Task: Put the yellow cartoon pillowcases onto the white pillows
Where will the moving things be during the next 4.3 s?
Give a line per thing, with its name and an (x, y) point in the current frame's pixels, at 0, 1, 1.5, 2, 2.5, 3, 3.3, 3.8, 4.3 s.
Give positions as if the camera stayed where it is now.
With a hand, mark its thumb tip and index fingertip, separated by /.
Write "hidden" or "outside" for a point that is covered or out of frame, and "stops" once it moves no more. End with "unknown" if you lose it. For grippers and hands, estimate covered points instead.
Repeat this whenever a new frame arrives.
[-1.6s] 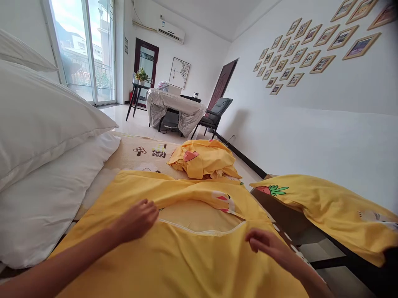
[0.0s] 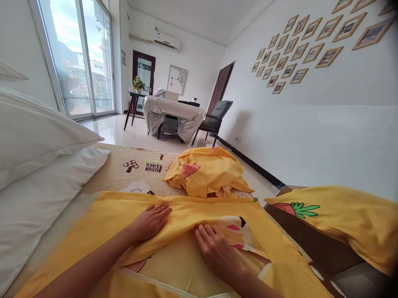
yellow cartoon pillowcase with zipper: (180, 252) (184, 250) (184, 247) (194, 258) (196, 259) (199, 260) (198, 262) (193, 256) (193, 258)
left hand: (167, 218)/(172, 209) (184, 227)/(190, 229) (196, 212)/(192, 212) (194, 211)/(190, 214) (189, 197)/(187, 198) (219, 224)/(220, 223) (226, 252)/(229, 235) (169, 257)/(178, 236) (94, 247)/(106, 229)
right hand: (204, 241)/(196, 234) (222, 228)/(223, 235) (240, 222)/(238, 212) (240, 221)/(237, 212) (241, 222)/(238, 212) (240, 225)/(232, 212) (245, 224)/(241, 213) (251, 220)/(250, 212) (249, 219)/(245, 210)

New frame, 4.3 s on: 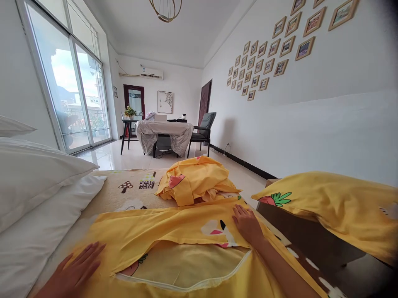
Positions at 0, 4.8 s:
yellow cartoon pillowcase with zipper: (183, 261) outside
white pillow with dark tag: (34, 174) (232, 254)
left hand: (93, 263)/(103, 246) (150, 263)/(154, 265)

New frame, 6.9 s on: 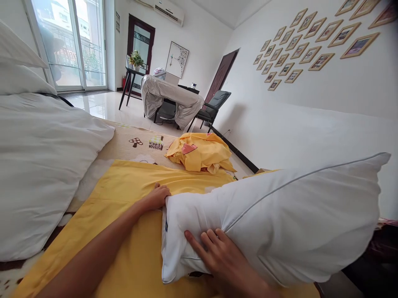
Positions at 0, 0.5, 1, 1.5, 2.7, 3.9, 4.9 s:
yellow cartoon pillowcase with zipper: (143, 236) (147, 244) (145, 240) stops
white pillow with dark tag: (274, 223) (274, 214) (238, 205) (230, 200) (233, 198) (241, 204) (239, 199)
left hand: (164, 199)/(165, 204) (172, 199)/(168, 202) (167, 208)/(172, 205) (195, 193)/(185, 191) (187, 189)/(194, 188) (188, 209)/(185, 203) (181, 187)/(178, 192)
right hand: (201, 265)/(186, 231) (232, 219)/(215, 207) (216, 184)/(214, 184) (200, 184)/(198, 186) (196, 198)/(191, 182) (236, 185)/(239, 189) (244, 181)/(249, 183)

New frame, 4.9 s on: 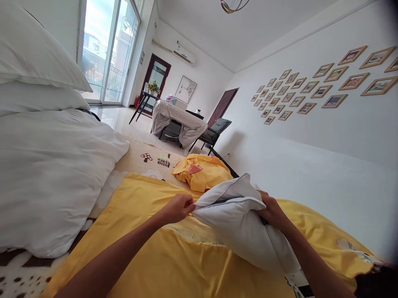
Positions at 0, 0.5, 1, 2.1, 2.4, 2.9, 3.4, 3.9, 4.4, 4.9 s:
yellow cartoon pillowcase with zipper: (174, 252) (174, 252) (161, 250) (165, 253) (162, 253) (185, 265) (192, 277) (185, 274) (173, 264) (167, 247)
white pillow with dark tag: (246, 222) (275, 217) hidden (239, 217) (234, 215) (239, 211) (242, 213) (244, 219) (232, 218) (227, 217)
left hand: (194, 205)/(191, 209) (199, 260)/(199, 240) (202, 256)/(208, 251) (173, 205)/(178, 204) (171, 199)/(173, 202) (169, 202)/(169, 209) (185, 262)/(184, 253) (177, 222)/(173, 226) (167, 207)/(158, 209) (169, 196)/(158, 200)
right hand: (249, 205)/(253, 208) (283, 192)/(288, 194) unknown

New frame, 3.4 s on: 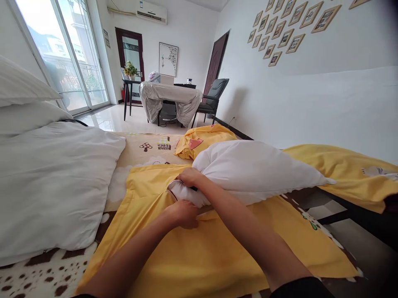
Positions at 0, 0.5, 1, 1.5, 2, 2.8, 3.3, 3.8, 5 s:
yellow cartoon pillowcase with zipper: (196, 240) (187, 237) (184, 240) (180, 235) (185, 242) (184, 243) (183, 244) (183, 245) (169, 242)
white pillow with dark tag: (249, 171) (249, 177) (234, 179) (228, 180) (232, 183) (232, 182) (237, 182) (235, 185) (247, 197)
left hand: (198, 226)/(198, 220) (179, 197)/(177, 201) (166, 187)/(156, 191) (166, 176)/(156, 183) (159, 181)/(159, 184) (174, 175)/(183, 170) (170, 172)/(177, 167) (172, 173)/(178, 169) (175, 169)/(174, 176)
right hand: (184, 181)/(178, 182) (194, 176)/(183, 179) (187, 171)/(182, 176) (187, 180)/(182, 184) (193, 186)/(187, 190) (191, 185)/(183, 192) (184, 191)/(177, 183) (202, 202)/(188, 182) (193, 195)/(181, 189)

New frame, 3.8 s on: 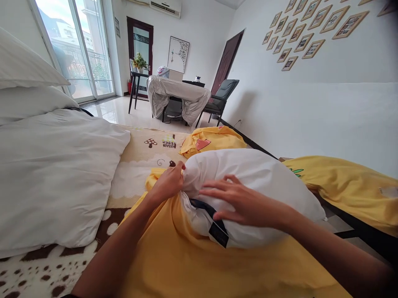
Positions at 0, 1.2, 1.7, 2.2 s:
yellow cartoon pillowcase with zipper: (187, 252) (171, 247) (178, 253) (180, 251)
white pillow with dark tag: (252, 196) (262, 209) (258, 201) (253, 193)
left hand: (180, 175)/(186, 171) (183, 170)/(181, 177) (194, 178)/(193, 180) (207, 189)/(202, 194)
right hand: (212, 210)/(198, 186) (201, 200)/(188, 192) unknown

